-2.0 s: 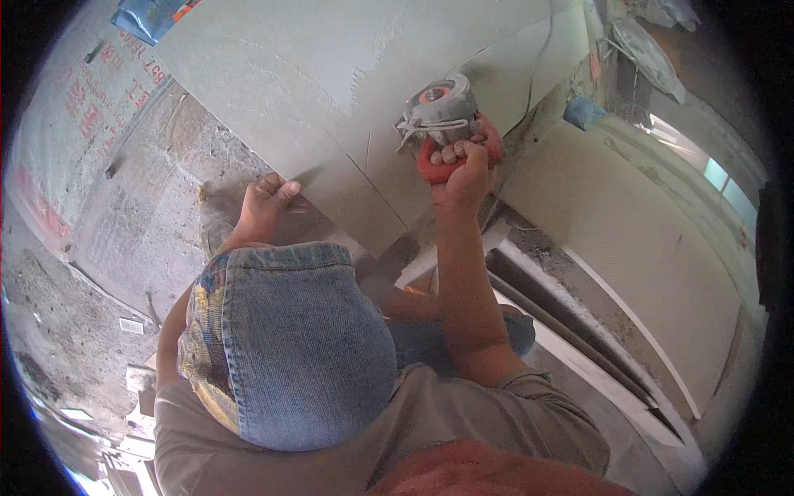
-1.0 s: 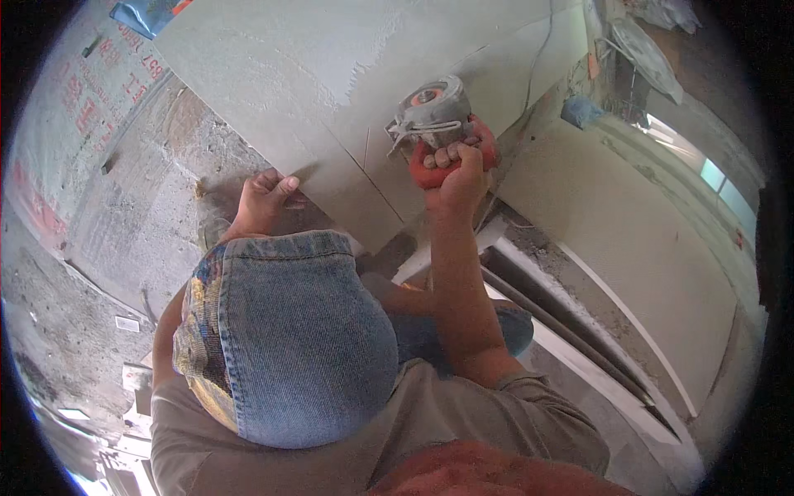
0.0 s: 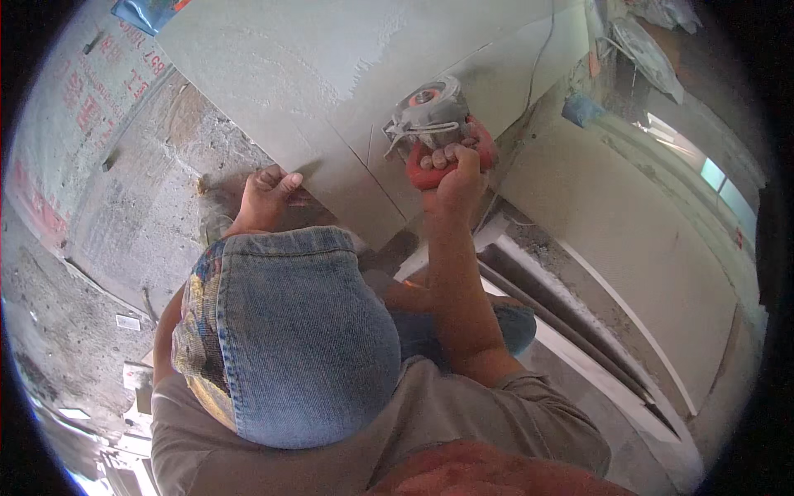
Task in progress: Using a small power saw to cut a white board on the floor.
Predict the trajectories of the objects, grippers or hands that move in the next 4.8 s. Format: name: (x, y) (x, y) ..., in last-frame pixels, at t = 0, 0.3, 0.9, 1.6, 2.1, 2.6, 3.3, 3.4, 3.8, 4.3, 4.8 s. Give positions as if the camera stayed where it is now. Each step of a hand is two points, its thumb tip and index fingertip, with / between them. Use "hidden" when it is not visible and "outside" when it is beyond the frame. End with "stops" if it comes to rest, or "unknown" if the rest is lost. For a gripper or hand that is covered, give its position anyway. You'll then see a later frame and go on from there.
small power saw with red handle: (437, 128) (433, 130) (429, 132) (425, 136) (423, 140) (421, 143) (575, 201) (579, 211) (530, 220) (519, 203) (458, 214)
left hand: (297, 176)/(297, 184) (297, 175)/(297, 183) (299, 176)/(299, 184) (298, 176)/(298, 184) (297, 174)/(298, 183) (298, 175)/(298, 184) (290, 168)/(293, 179) (285, 168)/(288, 178) (253, 177)/(248, 189) (204, 230)/(207, 214) (129, 166)/(127, 162)
right hand: (451, 148)/(468, 124) (448, 150)/(464, 124) (448, 155)/(459, 129) (445, 158)/(457, 131) (442, 162)/(457, 134) (438, 165)/(453, 132) (609, 233)/(603, 195) (608, 238)/(602, 204) (565, 224)/(558, 215) (542, 213)/(534, 205) (480, 228)/(473, 220)

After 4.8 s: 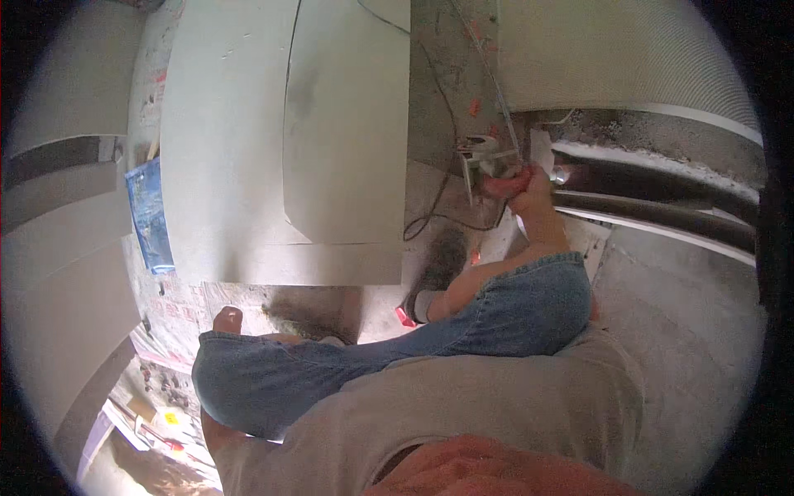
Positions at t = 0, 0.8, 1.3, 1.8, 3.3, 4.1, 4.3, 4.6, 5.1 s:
small power saw with red handle: (491, 167) (496, 168) (497, 184) stops
white board piece with a clipped corner: (350, 112) (350, 112) (350, 112) (350, 112) (346, 146) (361, 113) (367, 106) (377, 104) (384, 105)
left hand: (239, 319)/(238, 317) (261, 193)/(256, 185) (283, 190)/(278, 184) (281, 195)/(278, 198) (287, 201)/(283, 207) (306, 204)/(302, 202) (313, 199)/(309, 198) (315, 198)/(312, 198) (338, 147)/(330, 151)
right hand: (528, 160)/(512, 160) (537, 166)/(528, 167) (527, 177)/(517, 182) (530, 215)/(534, 218) (387, 154)/(386, 170) (401, 157)/(408, 155) (412, 148)/(417, 153) (411, 151)/(418, 155) (427, 149)/(422, 158)

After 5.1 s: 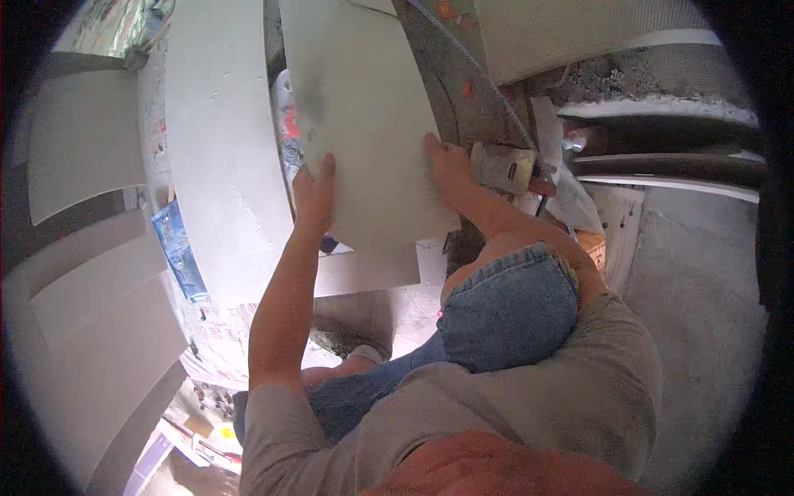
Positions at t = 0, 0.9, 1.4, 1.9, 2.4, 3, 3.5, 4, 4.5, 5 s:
small power saw with red handle: (507, 169) (507, 169) (507, 169) (507, 169) (507, 169) (507, 169) (507, 169) (507, 169) (507, 169) (492, 172)
white board piece with a clipped corner: (363, 108) (395, 64) (415, 46) stops
left hand: (333, 157)/(330, 161) (346, 81)/(339, 89) (262, 128)/(263, 126) (250, 342)/(251, 343) (266, 325)/(274, 326) (269, 281)/(284, 279) (271, 283)/(283, 277) (265, 285)/(278, 280) (285, 291)/(282, 284) (267, 281)/(275, 273)
right hand: (429, 142)/(428, 152) (445, 100)/(457, 81) (471, 63)/(473, 43) (472, 55)/(467, 35) (446, 28)/(452, 22) (571, 182)/(581, 172) (558, 181)/(564, 179) (568, 180)/(566, 193) (506, 158)/(494, 176) (533, 130)/(505, 148)

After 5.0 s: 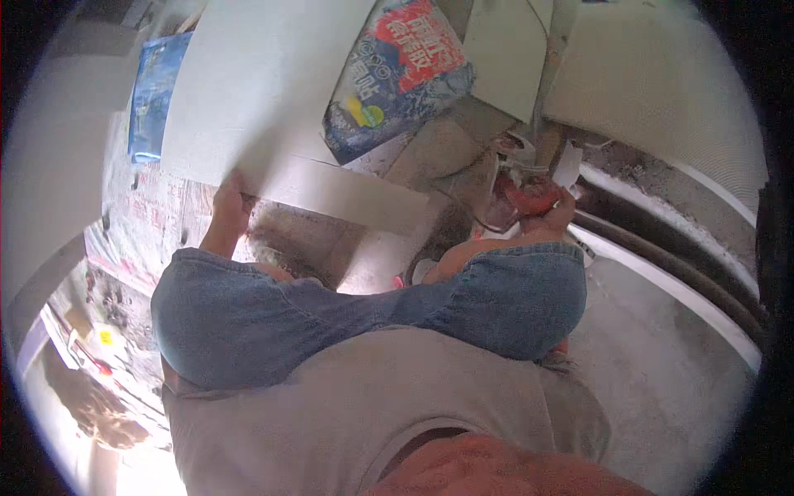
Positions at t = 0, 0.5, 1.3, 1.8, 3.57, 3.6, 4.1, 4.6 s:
small power saw with red handle: (524, 177) (596, 121) (428, 124) (415, 129) (394, 128) (394, 128) (392, 131) (391, 134)
left hand: (232, 171)/(242, 167) (283, 175)/(290, 170) (323, 192)/(334, 188) (313, 187)/(328, 186) stops
right hand: (573, 167)/(543, 166) (681, 132)/(620, 99) (506, 116)/(458, 97) (484, 108)/(447, 102) (456, 100)/(424, 100) (455, 101)/(423, 100) (454, 102)/(421, 103) (451, 105)/(421, 105)

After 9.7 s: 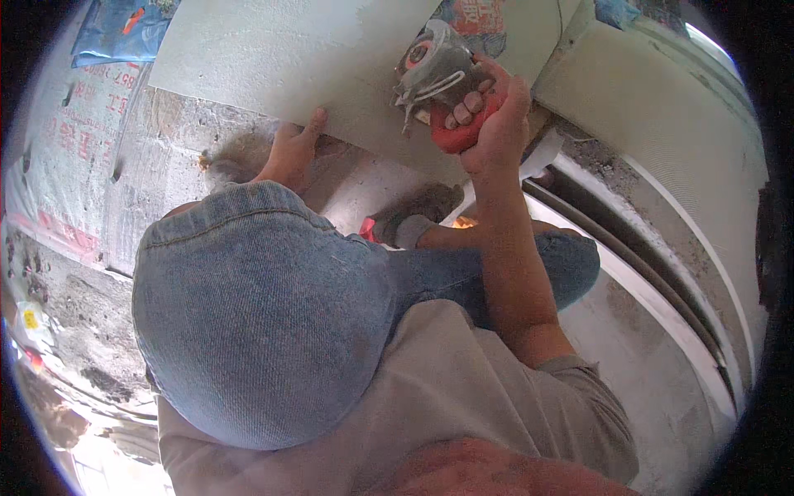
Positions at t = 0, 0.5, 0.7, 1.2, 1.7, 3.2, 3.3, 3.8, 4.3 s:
small power saw with red handle: (445, 83) (447, 87) (437, 86) (438, 90) (436, 91) (430, 97) (432, 96) (505, 110) (515, 116)
left hand: (322, 110)/(326, 110) (325, 104)/(332, 107) (316, 108)/(320, 110) (319, 108)/(326, 110) (318, 107)/(327, 109) (317, 108)/(323, 110) (320, 109)/(324, 110) (315, 105)/(324, 112) (295, 105)/(308, 108)
right hand: (512, 81)/(477, 66) (514, 82)/(482, 69) (507, 81)/(472, 67) (507, 86)/(471, 73) (503, 87)/(470, 71) (500, 95)/(464, 81) (501, 96)/(465, 81) (585, 109)/(547, 90) (593, 86)/(544, 79)

